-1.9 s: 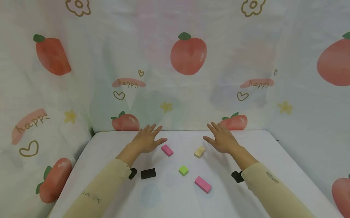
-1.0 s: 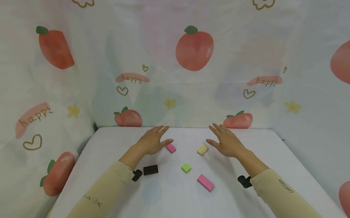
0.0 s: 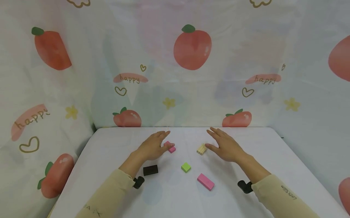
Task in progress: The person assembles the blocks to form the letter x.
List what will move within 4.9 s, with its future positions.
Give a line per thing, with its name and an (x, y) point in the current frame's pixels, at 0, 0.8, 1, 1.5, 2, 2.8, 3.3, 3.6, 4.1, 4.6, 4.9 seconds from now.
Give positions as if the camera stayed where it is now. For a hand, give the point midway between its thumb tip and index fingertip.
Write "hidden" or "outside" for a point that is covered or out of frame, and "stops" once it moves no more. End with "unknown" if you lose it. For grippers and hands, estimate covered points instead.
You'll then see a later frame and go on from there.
left hand: (178, 138) (180, 141) (180, 142) (184, 143) (187, 147) (190, 152) (191, 154) (192, 157) (193, 162) stops
right hand: (213, 138) (212, 142) (211, 144) (212, 147) (211, 152) (210, 158) (208, 161) (208, 164) (207, 168) (208, 172) (207, 176)

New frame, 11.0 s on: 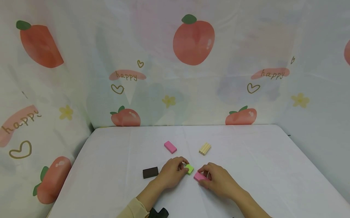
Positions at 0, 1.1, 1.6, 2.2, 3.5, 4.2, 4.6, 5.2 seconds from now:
right hand: (205, 176) (204, 175) (203, 175) (202, 174) (201, 173) (201, 173) (200, 172) (199, 170)

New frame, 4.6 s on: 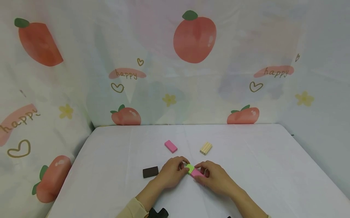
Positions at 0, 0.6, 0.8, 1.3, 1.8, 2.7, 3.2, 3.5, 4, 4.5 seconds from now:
left hand: (196, 166) (196, 167) (196, 166) (195, 166) (195, 166) (191, 164) (185, 163) (180, 163) (172, 162) (167, 166)

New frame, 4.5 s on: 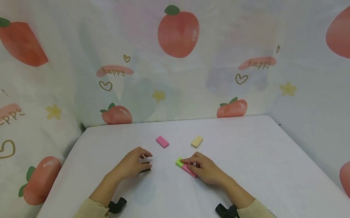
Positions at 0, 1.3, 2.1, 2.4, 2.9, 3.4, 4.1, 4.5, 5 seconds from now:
left hand: (158, 161) (153, 165) stops

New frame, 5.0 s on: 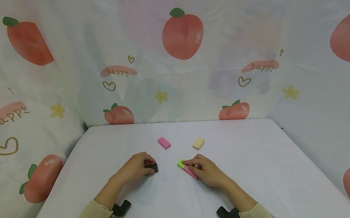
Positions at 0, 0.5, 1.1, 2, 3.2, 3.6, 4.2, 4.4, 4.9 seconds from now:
dark brown rectangular block: (151, 169) (152, 169) (154, 169) (157, 170) (159, 170) (159, 170) (162, 170) stops

